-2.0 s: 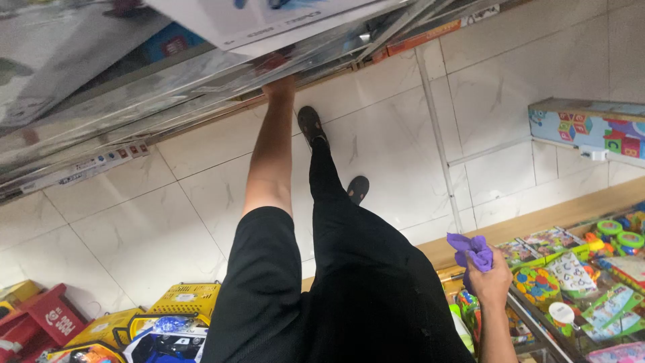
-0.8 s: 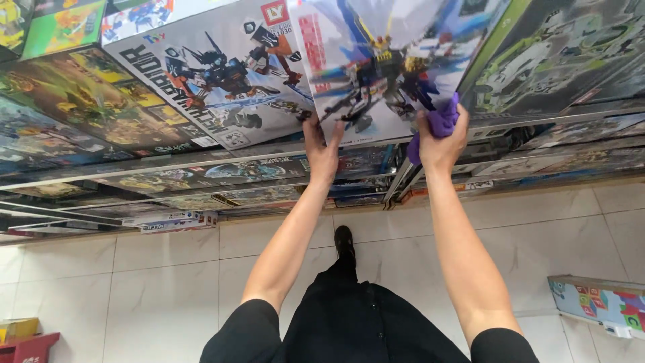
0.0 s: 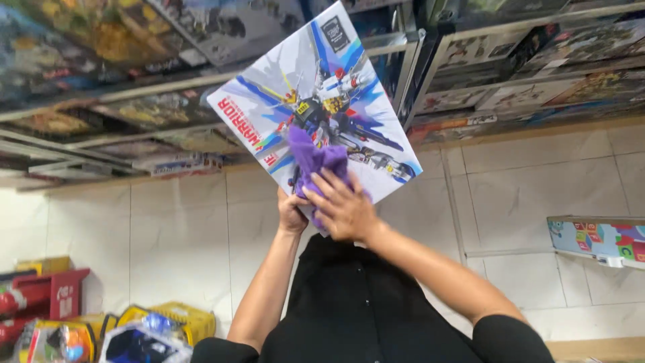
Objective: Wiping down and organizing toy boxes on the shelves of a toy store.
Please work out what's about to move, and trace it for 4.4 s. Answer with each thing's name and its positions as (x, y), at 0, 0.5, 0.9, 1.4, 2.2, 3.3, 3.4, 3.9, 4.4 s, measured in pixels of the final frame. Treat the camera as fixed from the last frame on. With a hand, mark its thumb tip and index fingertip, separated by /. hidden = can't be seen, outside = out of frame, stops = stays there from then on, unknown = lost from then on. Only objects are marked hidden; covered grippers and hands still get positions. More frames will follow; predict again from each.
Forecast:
purple cleaning cloth: (317, 166) (291, 186) (237, 151) (205, 180) (196, 171) (289, 187) (287, 178) (292, 225) (315, 195)
white Warrior box with blue-winged robot: (317, 113) (355, 141) (366, 179) (338, 202) (300, 201) (247, 165) (255, 172) (217, 137) (254, 128)
left hand: (304, 197)/(299, 162) (297, 215)/(302, 187) (287, 252)/(288, 213) (254, 263)/(258, 229) (218, 267)/(224, 233) (190, 260)/(196, 215) (190, 262)/(200, 216) (195, 234)/(182, 194) (238, 224)/(231, 200)
right hand: (318, 208)/(313, 180) (303, 216)/(286, 195) (241, 152)/(230, 130) (211, 176)/(214, 163) (215, 176)/(219, 157) (298, 177)/(288, 177) (295, 168)/(285, 165) (310, 201)/(292, 199) (348, 187)/(327, 176)

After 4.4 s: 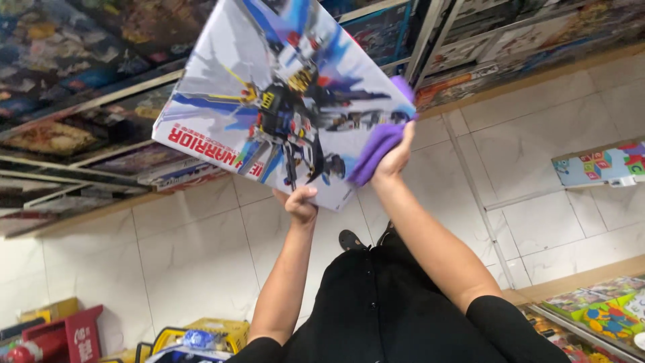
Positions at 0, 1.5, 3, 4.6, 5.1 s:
purple cleaning cloth: (381, 143) outside outside hidden hidden
white Warrior box with blue-winged robot: (287, 101) outside outside stops
left hand: (303, 190)/(290, 169) outside (244, 1)/(208, 7) (243, 14)/(216, 1) (235, 7)/outside
right hand: (417, 125)/(389, 121) outside outside unknown

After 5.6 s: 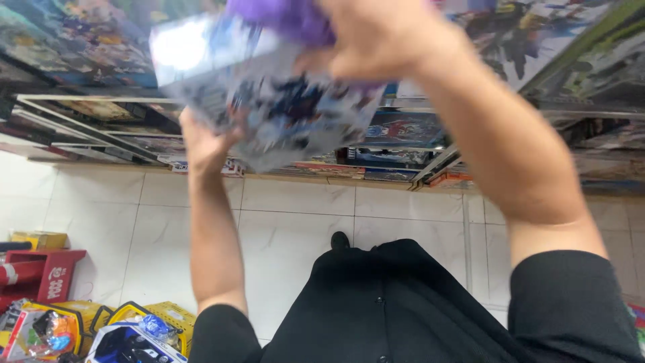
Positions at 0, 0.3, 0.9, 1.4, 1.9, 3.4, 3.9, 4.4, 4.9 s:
purple cleaning cloth: (282, 16) (274, 167) (347, 181) (326, 187) (319, 213) (392, 143) (229, 177) (234, 183) (273, 133)
white Mech Warrior box with red handle: (277, 96) (353, 164) (314, 207) (270, 216) (211, 170) (313, 183) (230, 206) (242, 221) (254, 191)
left hand: (242, 127)/(227, 92) (303, 197)/(283, 160) (306, 226)/(291, 200) (234, 242)/(229, 217) (143, 223)/(139, 186) (251, 219)/(250, 190) (217, 232)/(202, 204) (238, 234)/(215, 201) (186, 274)/(169, 235)
right hand: (304, 70)/(296, 7) (283, 209)/(266, 150) (353, 178)/(346, 163) (330, 176)/(333, 169) (334, 188)/(320, 178) (405, 133)/(403, 129) (229, 167)/(234, 160) (241, 208)/(230, 175) (306, 159)/(307, 129)

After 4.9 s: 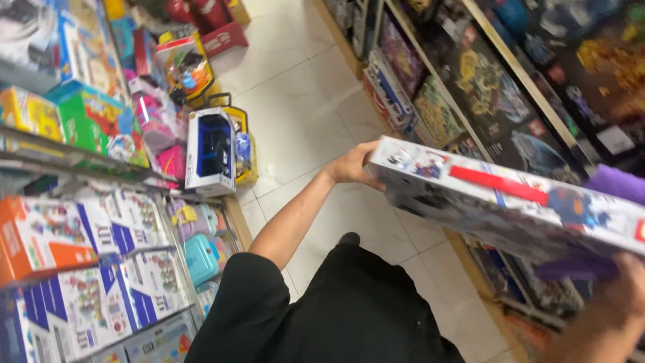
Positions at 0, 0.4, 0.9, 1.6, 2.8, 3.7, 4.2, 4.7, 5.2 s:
purple cleaning cloth: (608, 207) (619, 215) (554, 239) (595, 331) outside (547, 49) outside outside outside
white Mech Warrior box with red handle: (509, 212) (470, 209) (518, 256) outside outside hidden hidden hidden hidden
left hand: (383, 192)/(402, 153) (389, 198)/(401, 169) (453, 226)/(467, 204) (558, 191)/(607, 186) (641, 188)/(644, 133) outside outside outside outside
right hand: (615, 263)/outside (632, 237)/outside (547, 245)/(566, 239) (627, 322)/outside outside (577, 34)/(596, 34) outside outside outside

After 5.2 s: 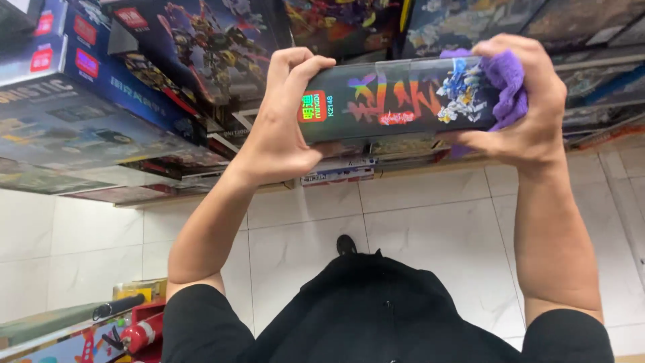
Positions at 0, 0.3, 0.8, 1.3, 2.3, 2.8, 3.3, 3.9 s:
purple cleaning cloth: (502, 89) (551, 160) (480, 184) (420, 186) (395, 237) (412, 202) (465, 177) (487, 215)
dark blue box with white-and-gold knight robot: (403, 101) (423, 161) (439, 194) (429, 205) (400, 174) (386, 164) (385, 181) (371, 188)
left hand: (330, 143)/(328, 63) (365, 217)/(346, 135) (425, 232)/(407, 188) (410, 242)/(392, 202) (368, 177)/(360, 162) (339, 171)/(350, 153) (343, 196)/(349, 172) (311, 173)/(331, 149)
right hand: (444, 136)/(489, 48) (486, 196)/(520, 132) (433, 186)/(420, 169) (426, 186)/(426, 165) (388, 258)/(380, 243) (398, 222)/(402, 191) (476, 138)/(460, 127) (426, 140)/(410, 144)

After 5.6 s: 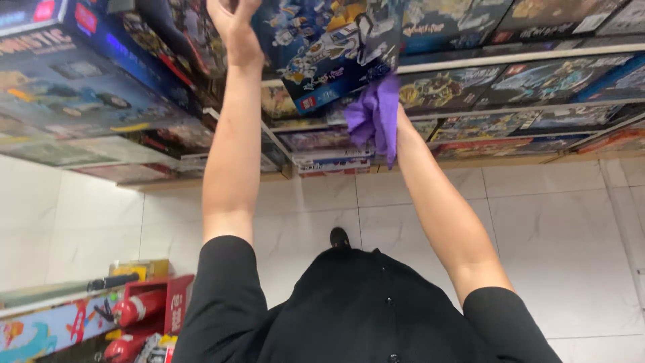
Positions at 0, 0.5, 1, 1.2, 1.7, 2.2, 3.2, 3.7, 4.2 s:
purple cleaning cloth: (375, 116) (352, 85) (399, 52) (394, 52) (389, 8) outside hidden hidden outside
dark blue box with white-and-gold knight robot: (328, 45) outside (331, 4) (324, 10) outside outside outside (277, 6) (277, 6)
right hand: (391, 83)/(381, 83) (339, 63)/(340, 57) (412, 32)/(401, 23) (393, 37)/(407, 26) unknown

